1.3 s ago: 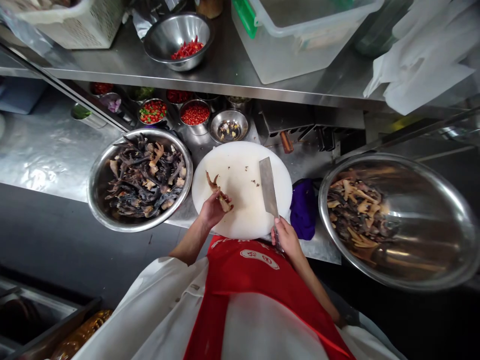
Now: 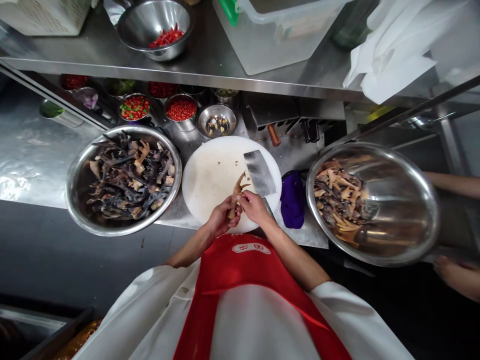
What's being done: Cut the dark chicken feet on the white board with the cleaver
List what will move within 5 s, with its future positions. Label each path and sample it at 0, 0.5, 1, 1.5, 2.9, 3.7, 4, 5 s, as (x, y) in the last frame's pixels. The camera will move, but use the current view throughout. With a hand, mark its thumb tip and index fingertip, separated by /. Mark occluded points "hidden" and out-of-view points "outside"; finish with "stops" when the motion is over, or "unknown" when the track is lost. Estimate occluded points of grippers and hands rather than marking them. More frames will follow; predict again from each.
steel cleaver: (260, 175) (260, 175) (260, 175) (260, 175) (252, 181) (233, 201) (233, 202) (241, 202)
light brown chicken foot: (236, 194) (231, 185) (238, 185) (222, 179) (214, 189) (222, 191) (224, 189) (230, 190)
left hand: (237, 204)/(239, 200) (229, 202)/(228, 190) (236, 206)/(232, 187) (223, 197)/(221, 186) (212, 204)/(212, 193) (218, 201)/(221, 203) (224, 203)/(222, 198) (231, 206)/(227, 196)
right hand: (239, 196)/(242, 203) (248, 192)/(253, 198) (238, 196)/(237, 201) (241, 190)/(236, 189) (264, 212)/(260, 205) (256, 231)/(251, 220) (259, 234)/(250, 222) (263, 235)/(255, 227)

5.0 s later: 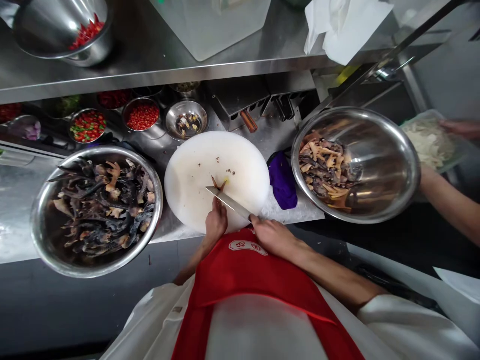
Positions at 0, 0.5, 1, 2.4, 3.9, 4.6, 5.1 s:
steel cleaver: (230, 203) (232, 202) (243, 205) (240, 191) (239, 165) stops
light brown chicken foot: (218, 191) (219, 191) (217, 193) (215, 188) (215, 193) (222, 201) (222, 204)
left hand: (223, 207)/(217, 198) (223, 206)/(218, 196) (221, 204)/(217, 196) (218, 193)/(219, 190) (216, 202)/(215, 199) (221, 211)/(223, 207) (220, 217)/(222, 214)
right hand: (260, 230)/(251, 223) (266, 233)/(254, 221) (267, 232)/(259, 229) (250, 208)/(255, 207) (246, 190)/(244, 183) (225, 200)/(224, 201) (223, 205)/(222, 208)

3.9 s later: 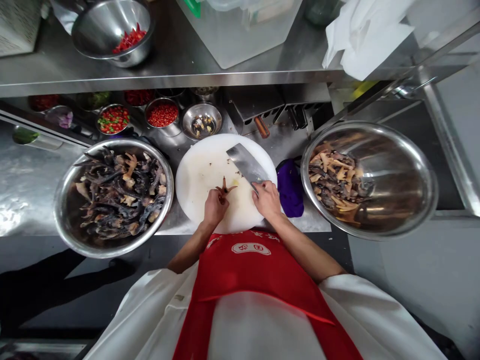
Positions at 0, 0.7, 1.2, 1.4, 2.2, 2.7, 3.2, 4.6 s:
steel cleaver: (249, 166) (249, 167) (249, 167) (249, 167) (249, 167) (249, 167) (249, 167) (242, 188)
light brown chicken foot: (223, 191) (229, 199) (228, 202) (229, 204) (230, 201) (232, 201) (212, 195) (214, 184)
left hand: (223, 200)/(222, 197) (227, 209)/(229, 206) (226, 215)/(228, 212) (227, 215)/(228, 212) (229, 209)/(227, 207) (231, 209)/(229, 209) (216, 197)/(210, 199) (212, 198)/(213, 194)
right hand: (253, 192)/(252, 184) (232, 199)/(231, 200) (230, 204)/(229, 207) (232, 204)/(230, 208) (232, 200)/(230, 201) (235, 202)/(233, 203) (237, 182)/(233, 177) (261, 222)/(256, 212)

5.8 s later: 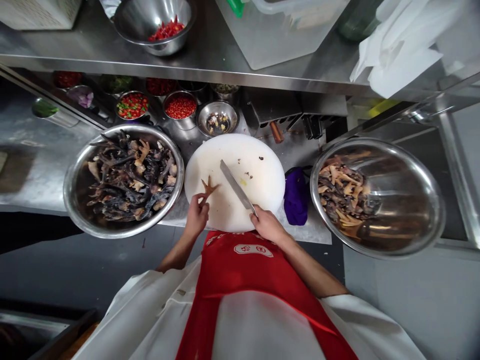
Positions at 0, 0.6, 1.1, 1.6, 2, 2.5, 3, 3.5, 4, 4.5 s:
steel cleaver: (237, 187) (222, 163) (216, 165) (223, 171) (220, 164) (215, 165) (221, 167) (220, 162) (226, 161) (221, 163)
light brown chicken foot: (220, 191) (220, 199) (217, 193) (218, 199) (225, 192) (222, 191) (214, 189) (222, 184) (223, 182) (221, 180)
right hand: (251, 214)/(249, 213) (240, 198)/(239, 193) (237, 199)/(236, 196) (239, 199)/(238, 198) (240, 197)/(238, 193) (238, 197)/(236, 194) (238, 196)/(236, 194) (232, 196)/(232, 191) stops

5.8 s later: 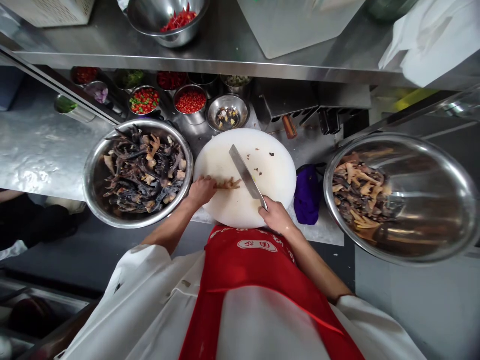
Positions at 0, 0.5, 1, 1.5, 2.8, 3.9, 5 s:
steel cleaver: (245, 174) (230, 170) (216, 172) (218, 170) (219, 173) (215, 173) hidden
left hand: (217, 187)/(216, 189) (220, 194)/(220, 186) (223, 202)/(224, 197) (223, 202)/(225, 197) (224, 200)/(225, 197) (226, 199)/(225, 198) (324, 239)/(321, 242)
right hand: (261, 207)/(257, 204) (246, 209)/(243, 200) (232, 203)/(231, 194) (234, 201)/(233, 196) (237, 203)/(235, 202) (233, 199)/(231, 196) unknown

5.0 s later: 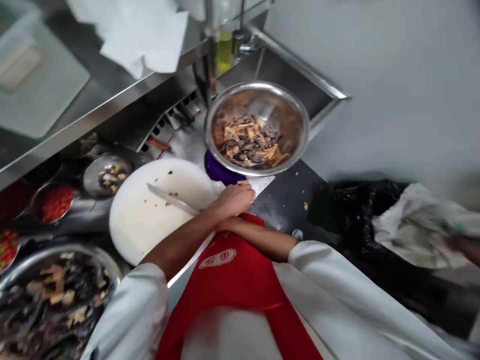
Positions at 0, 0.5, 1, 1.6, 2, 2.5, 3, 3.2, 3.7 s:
steel cleaver: hidden hidden (164, 202) (174, 216) (167, 231) (174, 227) (178, 224) (177, 220) (149, 223)
black chicken foot: hidden hidden hidden (66, 306) outside (100, 272) (165, 247) (163, 251) (162, 246)
left hand: (245, 202)/(247, 204) (254, 197)/(255, 194) (191, 188)/(180, 174) (104, 288)/(98, 290) (47, 348)/(42, 350) (122, 286)/(121, 274) (173, 268)/(168, 259) (171, 267)/(168, 255) (168, 265)/(165, 248)

